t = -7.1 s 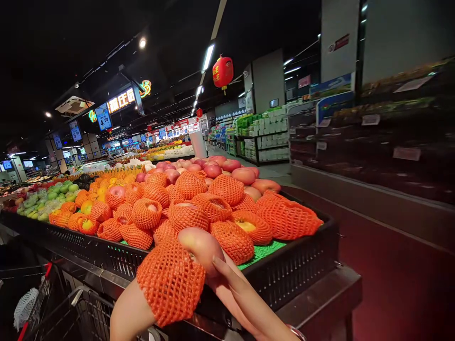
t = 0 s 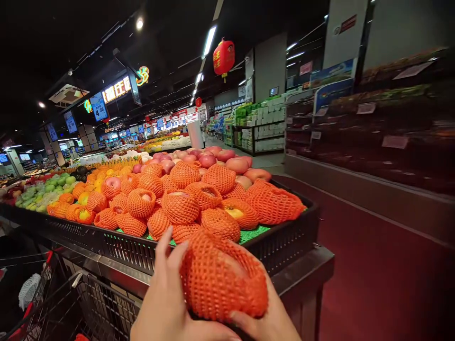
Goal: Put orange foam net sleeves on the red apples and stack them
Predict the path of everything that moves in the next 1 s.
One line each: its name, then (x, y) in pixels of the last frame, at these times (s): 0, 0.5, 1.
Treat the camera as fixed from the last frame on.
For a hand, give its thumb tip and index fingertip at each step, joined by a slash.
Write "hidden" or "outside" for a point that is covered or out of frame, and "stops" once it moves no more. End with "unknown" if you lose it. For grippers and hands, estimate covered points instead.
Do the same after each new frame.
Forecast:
reddish mango-like fruit: (226, 273) (222, 272) (235, 282)
orange foam net sleeve: (219, 280) (219, 282) (231, 296)
left hand: outside/(188, 243) (243, 337)/(200, 241) outside/(205, 248)
right hand: (228, 297)/(230, 245) (217, 296)/(224, 248) unknown

